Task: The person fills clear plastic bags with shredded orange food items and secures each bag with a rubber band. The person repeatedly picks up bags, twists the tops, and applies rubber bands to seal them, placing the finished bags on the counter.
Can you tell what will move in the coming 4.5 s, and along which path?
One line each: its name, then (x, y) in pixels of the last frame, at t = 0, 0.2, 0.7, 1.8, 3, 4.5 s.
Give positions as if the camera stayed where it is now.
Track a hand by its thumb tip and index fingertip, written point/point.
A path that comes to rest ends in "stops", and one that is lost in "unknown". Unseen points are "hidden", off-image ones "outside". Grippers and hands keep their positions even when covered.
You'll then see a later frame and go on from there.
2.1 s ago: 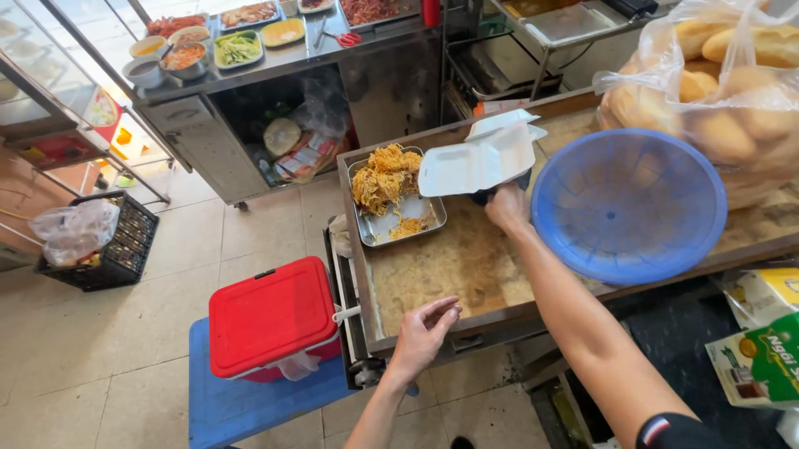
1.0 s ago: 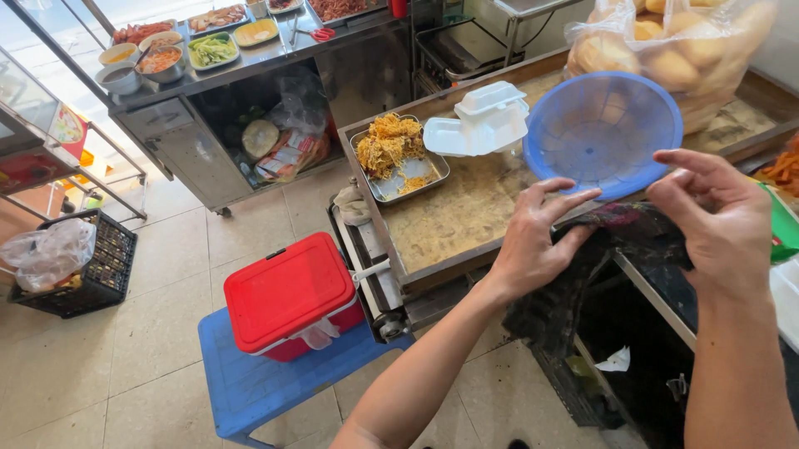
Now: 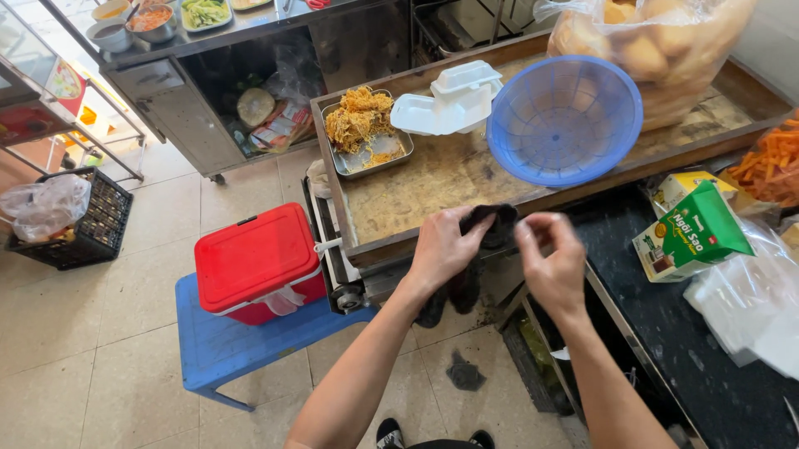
dark checked cloth: (467, 259) (484, 254) (453, 278) hidden hidden (476, 218)
small grey rag: (464, 372) (464, 372) (464, 372) (464, 372) (431, 359) (510, 209)
left hand: (494, 217)/(489, 211) (561, 270)/(541, 242) (522, 208)/(510, 188) (470, 352)/(482, 352) (435, 374)/(444, 373) (619, 319)/(634, 294)
right hand: (519, 233)/(521, 229) (551, 249)/(499, 240) (516, 239)/(497, 227) (475, 359)/(483, 344) (457, 358)/(450, 367) (648, 296)/(648, 293)

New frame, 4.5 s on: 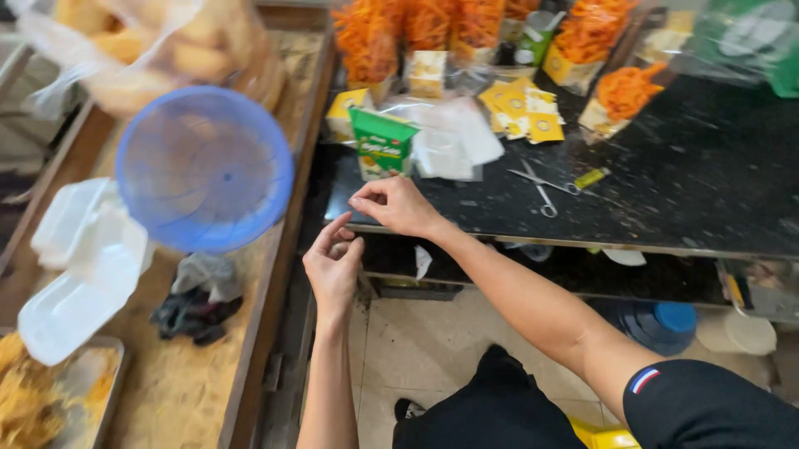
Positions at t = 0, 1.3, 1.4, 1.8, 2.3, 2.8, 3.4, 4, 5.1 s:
left hand: (362, 237)/(348, 213) outside outside outside outside outside outside outside outside
right hand: (355, 205)/(354, 201) outside outside outside outside outside outside outside outside

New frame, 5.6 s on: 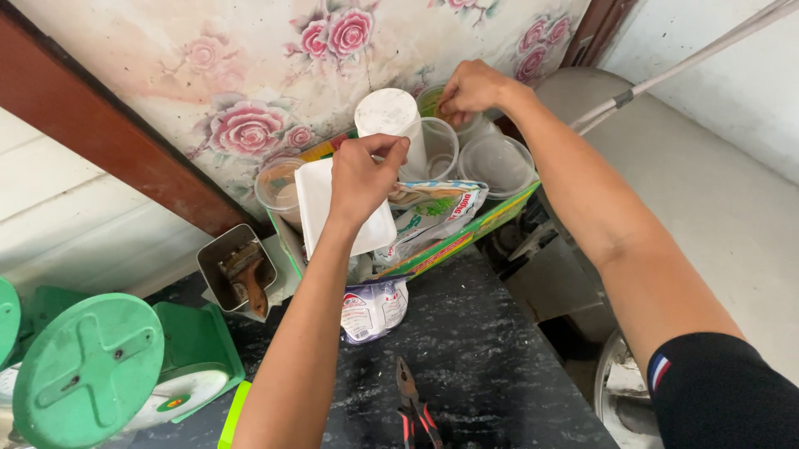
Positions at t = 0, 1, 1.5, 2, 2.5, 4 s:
left hand: (405, 145)/(404, 147) outside/(266, 442) outside outside outside outside
right hand: (446, 110)/(445, 109) (247, 430)/(240, 428) outside outside outside outside

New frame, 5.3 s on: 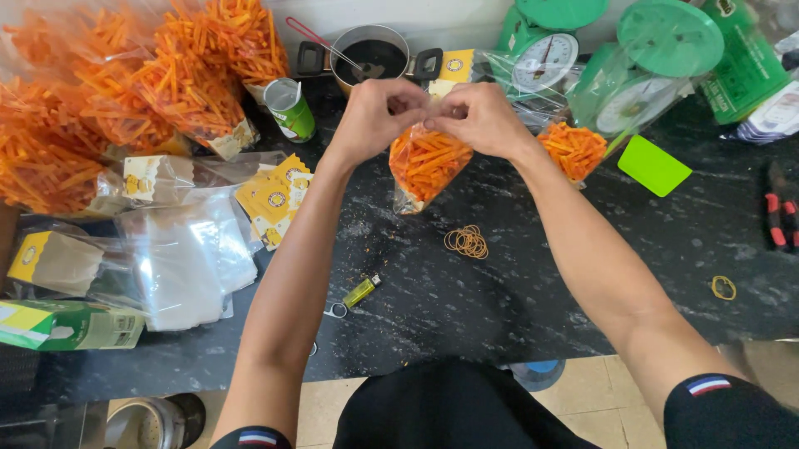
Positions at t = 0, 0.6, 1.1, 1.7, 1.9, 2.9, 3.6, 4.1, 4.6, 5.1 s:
clear bag of orange sticks: (428, 162) (432, 165) (405, 169) (408, 205) (423, 220) (488, 118) (434, 209) (519, 177) (429, 202) (415, 181)
single rubber band: hidden hidden hidden (451, 158) (428, 136) (404, 130) (453, 112) (426, 139) (448, 122) hidden
left hand: (420, 117)/(418, 101) (433, 133)/(425, 110) (405, 127)/(406, 119) (412, 170)/(419, 156) (424, 174)/(432, 163) (436, 80)/(435, 81) (432, 134)/(434, 134) (460, 101)/(452, 106) (423, 133)/(421, 134) (422, 114)/(422, 123)
right hand: (429, 126)/(439, 116) (420, 118)/(429, 109) (458, 232)/(457, 226) (463, 155)/(468, 147) (444, 142)/(445, 127) (389, 156)/(394, 183) (503, 71)/(501, 101) (433, 145)/(425, 173) (476, 106)/(468, 128) (418, 148)/(416, 132)

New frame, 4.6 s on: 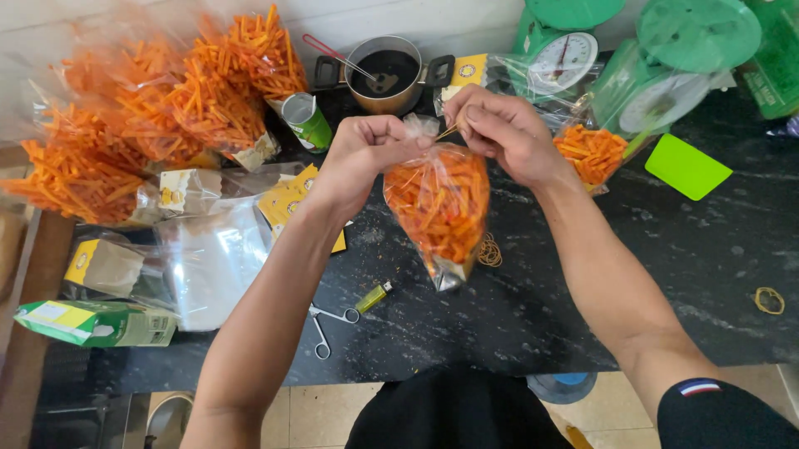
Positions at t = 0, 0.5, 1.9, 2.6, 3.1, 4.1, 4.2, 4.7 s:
clear bag of orange sticks: (438, 208) (427, 185) (420, 205) (406, 196) (406, 196) (408, 186) (421, 176) (455, 117)
left hand: (420, 144)/(418, 144) (424, 123)/(424, 132) (415, 146)/(411, 144) (412, 150)/(409, 146) (398, 132)/(405, 136) (378, 136)/(388, 141) (345, 124)/(351, 120) (181, 65)/(180, 70)
right hand: (472, 116)/(465, 137) (420, 156)/(417, 141) (414, 156)/(408, 127) (418, 177)/(411, 115) (415, 154)/(416, 167) (422, 121)/(420, 113) (446, 100)/(443, 92) (479, 65)/(488, 28)

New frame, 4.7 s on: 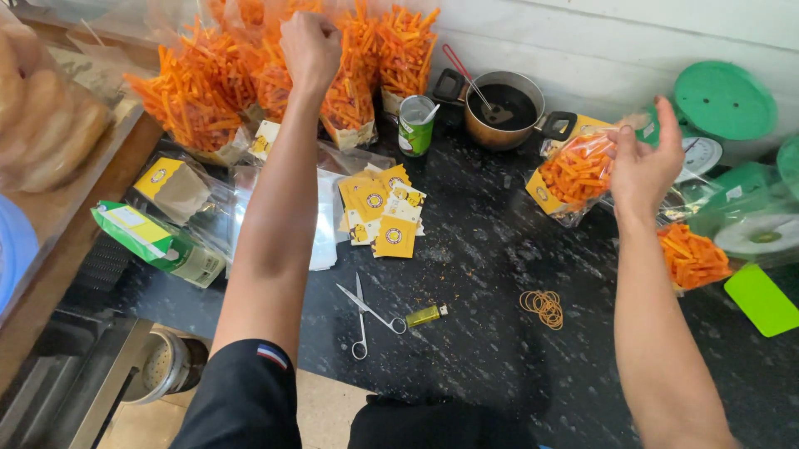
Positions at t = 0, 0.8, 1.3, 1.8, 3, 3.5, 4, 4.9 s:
clear bag of orange sticks: (574, 172) (610, 172) stops
clear bag of orange sticks: (346, 90) (473, 195) (505, 241) (508, 247) stops
left hand: (329, 26)/(325, 30) (475, 118)/(474, 113) (530, 216)/(540, 177) (564, 222)/(563, 201) (538, 200)/(540, 180) (524, 217)/(536, 200) (531, 214)/(530, 209) (526, 222)/(524, 215)
right hand: (627, 135)/(652, 104) (532, 181)/(547, 134) (568, 211)/(572, 196) (541, 232)/(554, 210) (530, 214)/(545, 208) (539, 212)/(548, 204) (556, 221)/(552, 214) (572, 262)/(577, 256)

